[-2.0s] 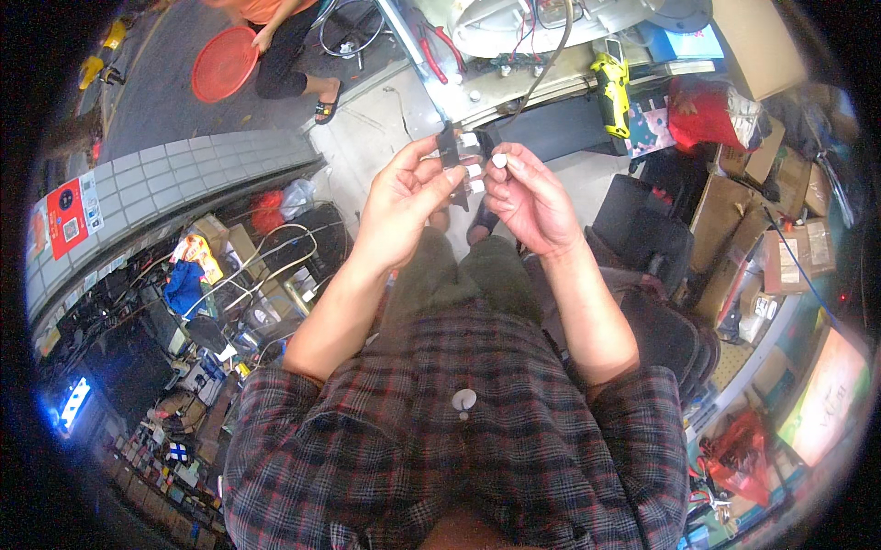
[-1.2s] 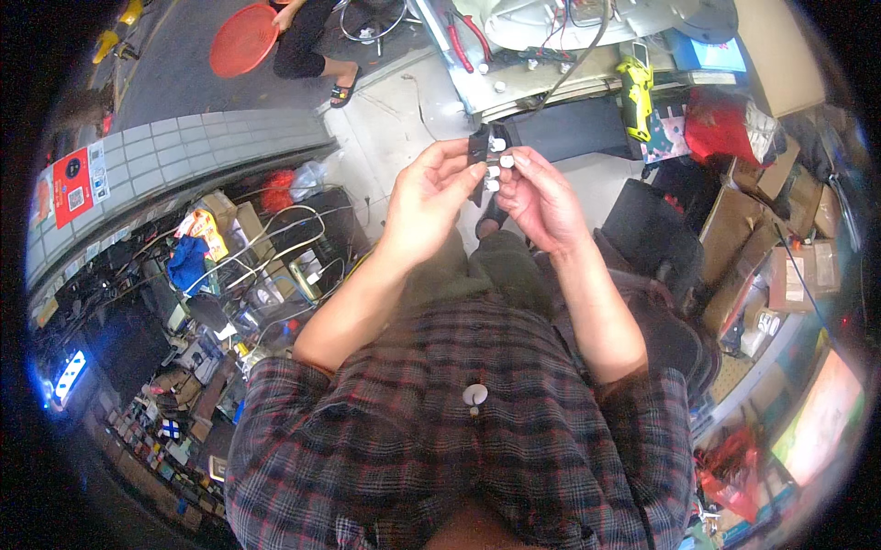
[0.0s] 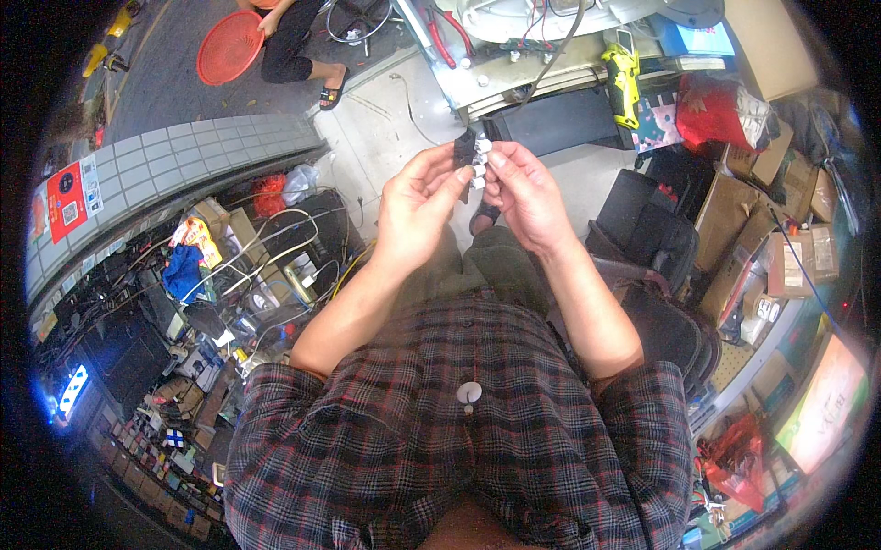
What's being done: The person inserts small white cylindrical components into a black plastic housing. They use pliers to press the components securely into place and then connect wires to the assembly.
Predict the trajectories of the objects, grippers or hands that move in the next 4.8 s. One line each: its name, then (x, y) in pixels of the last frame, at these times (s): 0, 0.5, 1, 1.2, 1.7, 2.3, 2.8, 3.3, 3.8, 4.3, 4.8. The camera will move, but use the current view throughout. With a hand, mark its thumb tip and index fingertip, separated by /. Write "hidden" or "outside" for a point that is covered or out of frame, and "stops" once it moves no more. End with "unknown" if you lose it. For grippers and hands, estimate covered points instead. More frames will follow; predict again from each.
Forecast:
black push-button switch housing: (467, 164) (461, 164) (463, 165) (466, 163) (465, 152) (482, 160) (486, 160) (477, 163) (475, 170) stops
white cylindrical push button: (482, 158) (472, 160) (469, 157) (474, 157) (485, 160) (499, 168) (503, 170) (495, 172) (493, 181) (490, 181) (487, 185)
left hand: (465, 173)/(460, 145) (448, 159)/(469, 141) (452, 155)/(473, 140) (456, 152)/(475, 140) (464, 163)/(454, 128) (479, 176)/(472, 139) (482, 181)/(477, 144) (473, 185)/(464, 144) (472, 192)/(464, 151) (470, 192)/(463, 153) (463, 191)/(458, 153)
right hand: (497, 155)/(484, 152) (477, 173)/(481, 160) (476, 171)/(481, 157) (482, 171)/(485, 154) (492, 173)/(487, 158) (504, 176)/(497, 162) (505, 181)/(502, 165) (498, 182)/(497, 166) (495, 191)/(493, 176) (492, 191)/(490, 177) (489, 195)/(487, 182)

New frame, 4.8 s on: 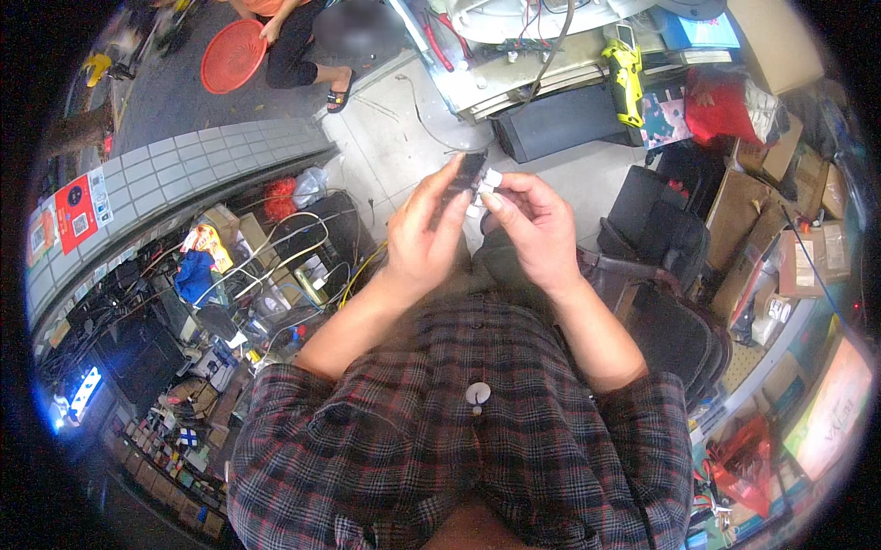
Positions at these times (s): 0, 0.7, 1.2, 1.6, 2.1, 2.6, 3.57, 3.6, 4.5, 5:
black push-button switch housing: (468, 177) (474, 215) (479, 220) (487, 217) (487, 208) (481, 210) (479, 222) (478, 221) (487, 233) (487, 226)
white cylindrical push button: (486, 190) (486, 227) (487, 238) (499, 231) (497, 209) (490, 208) (488, 242) (488, 241) (494, 254) (495, 244)
left hand: (462, 197)/(456, 159) (472, 244)/(485, 186) (467, 256)/(489, 198) (484, 258)/(500, 198) (480, 237)/(501, 206) (478, 248)/(504, 199) (473, 265)/(482, 204) (472, 265)/(480, 203) (476, 267)/(480, 219) (473, 258)/(479, 207)
right hand: (488, 200)/(486, 187) (486, 239)/(486, 173) (488, 252)/(494, 190) (495, 243)/(501, 183) (496, 230)/(497, 169) (496, 228)/(496, 168) (490, 252)/(493, 187) (489, 254)/(493, 186) (499, 261)/(506, 216) (496, 252)/(505, 209)

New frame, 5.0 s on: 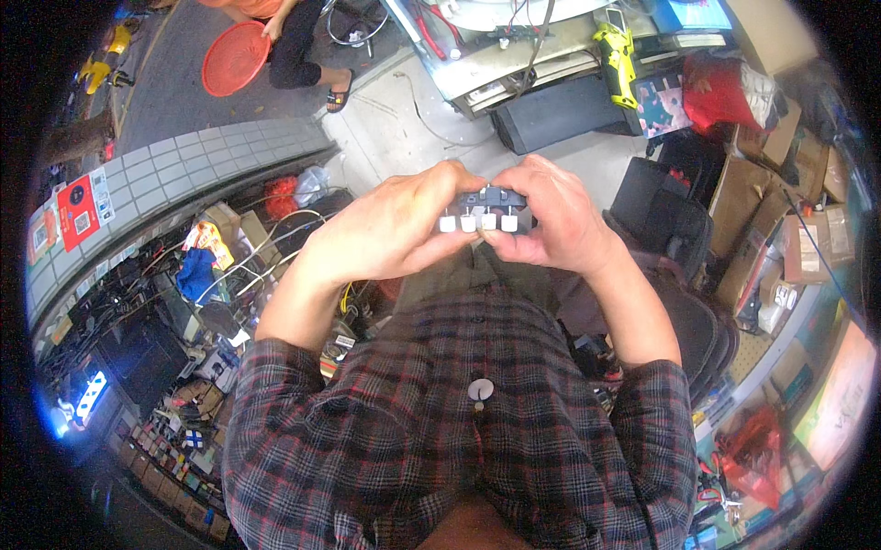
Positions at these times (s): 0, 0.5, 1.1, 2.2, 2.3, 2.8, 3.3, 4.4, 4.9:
black push-button switch housing: (480, 203) (476, 193) (479, 197) (482, 207) (482, 206) (464, 189) (464, 189) (461, 183) (462, 194)
white cylindrical push button: (489, 221) (483, 217) (489, 217) (490, 225) (490, 222) (468, 208) (471, 208) (468, 198) (468, 210)
left hand: (467, 236)/(471, 184) (461, 233)/(474, 159) (467, 247)/(484, 162) (478, 264)/(480, 183) (478, 261)/(479, 179) (450, 222)/(474, 150) (448, 214)/(467, 160) (455, 214)/(461, 164) (449, 223)/(460, 176)
right hand: (491, 231)/(497, 184) (487, 228)/(491, 166) (479, 225)/(490, 174) (478, 228)/(492, 196) (476, 224)/(492, 191) (475, 223)/(475, 170) (478, 218)/(480, 172) (486, 215)/(479, 163) (495, 224)/(475, 171)

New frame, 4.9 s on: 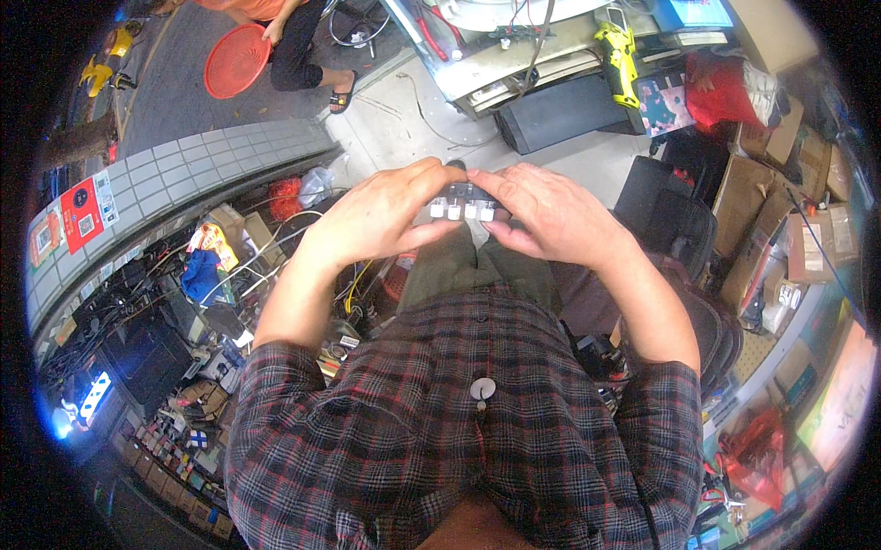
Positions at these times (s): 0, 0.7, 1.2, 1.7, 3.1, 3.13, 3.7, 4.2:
black push-button switch housing: (464, 195) (462, 193) (468, 205) (471, 214) (469, 206) (469, 206) (468, 212) (467, 214)
white cylindrical push button: (471, 212) (469, 211) (475, 220) (473, 228) (477, 220) (479, 222) (478, 228) (480, 229)
left hand: (452, 225)/(462, 178) (448, 221)/(460, 175) (455, 232)/(462, 192) (465, 248)/(465, 201) (456, 237)/(457, 186) (457, 239)/(456, 187) (473, 266)/(451, 199) (475, 266)/(448, 207)
right hand: (498, 225)/(477, 173) (493, 223)/(475, 169) (484, 230)/(490, 194) (480, 236)/(506, 210) (470, 231)/(481, 192) (469, 231)/(481, 193) (467, 231)/(479, 200) (470, 234)/(474, 201)

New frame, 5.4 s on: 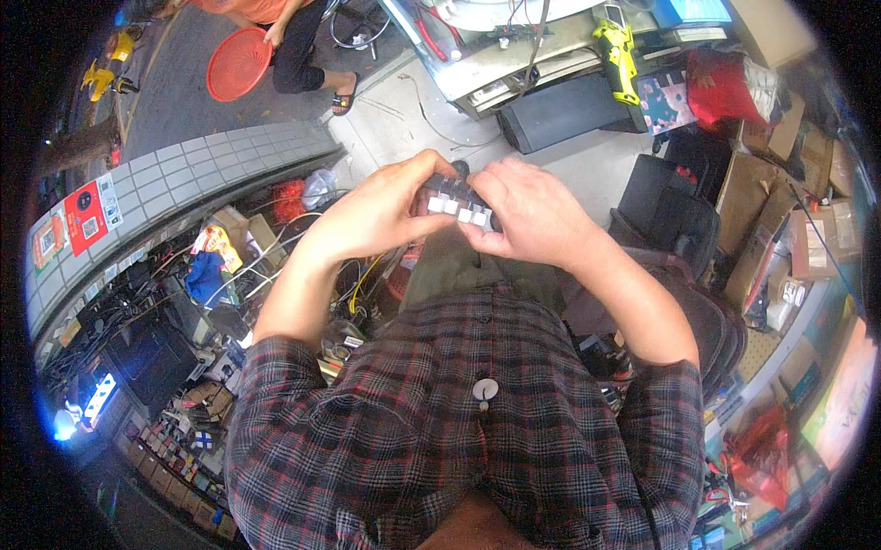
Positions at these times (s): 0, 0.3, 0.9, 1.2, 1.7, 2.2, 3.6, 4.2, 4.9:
black push-button switch housing: (460, 194) (461, 191) (457, 178) (453, 185) (452, 182) (461, 186) (459, 183) (462, 186) (484, 179)
white cylindrical push button: (465, 214) (466, 211) (459, 194) (455, 207) (455, 203) (473, 205) (467, 200) (473, 208) (498, 195)
left hand: (447, 224)/(446, 181) (446, 223)/(458, 171) (446, 188)/(456, 154) (444, 204)/(453, 163) (444, 213)/(438, 159) (458, 227)/(455, 171) (460, 221)/(454, 167) (464, 217)/(447, 166) (483, 214)/(476, 151)
right hand: (473, 224)/(486, 194) (473, 221)/(487, 188) (455, 213)/(466, 178) (457, 217)/(469, 179) (461, 218)/(475, 179) (486, 213)/(499, 174) (475, 211)/(491, 176) (481, 220)/(481, 168) (510, 209)/(511, 151)

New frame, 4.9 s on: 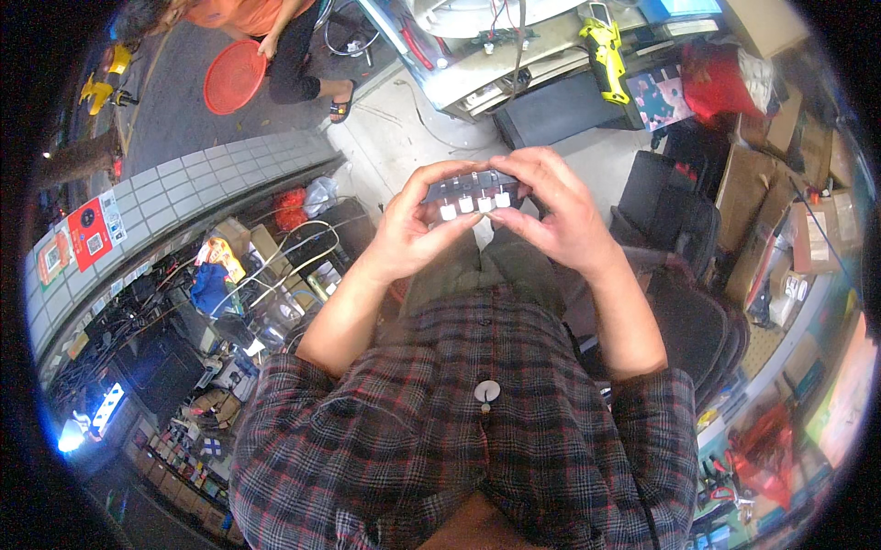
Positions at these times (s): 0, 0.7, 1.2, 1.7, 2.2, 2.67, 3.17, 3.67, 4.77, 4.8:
black push-button switch housing: (471, 188) (483, 200) (480, 195) (499, 189) (509, 180) (513, 161) (539, 115) (541, 89) (548, 57) (550, 53)
white cylindrical push button: (485, 203) (495, 215) (493, 210) (508, 187) (516, 163) (525, 143) (521, 122) (523, 92) (529, 53) (532, 49)
left hand: (472, 223)/(462, 160) (482, 240)/(480, 170) (486, 229)/(479, 160) (479, 193)/(499, 175) (470, 156)/(520, 202) (474, 135)/(517, 186) (503, 88)/(531, 94) (523, 63)/(536, 69) (472, 49)/(473, 43) (470, 44)/(468, 35)
right hand: (497, 217)/(495, 160) (516, 225)/(507, 176) (514, 222)/(508, 170) (526, 206)/(516, 159) (538, 175)/(529, 166) (552, 155)/(536, 151) (540, 163)/(554, 124) (549, 102)/(543, 94) (552, 69)/(544, 66) (553, 64)/(545, 62)

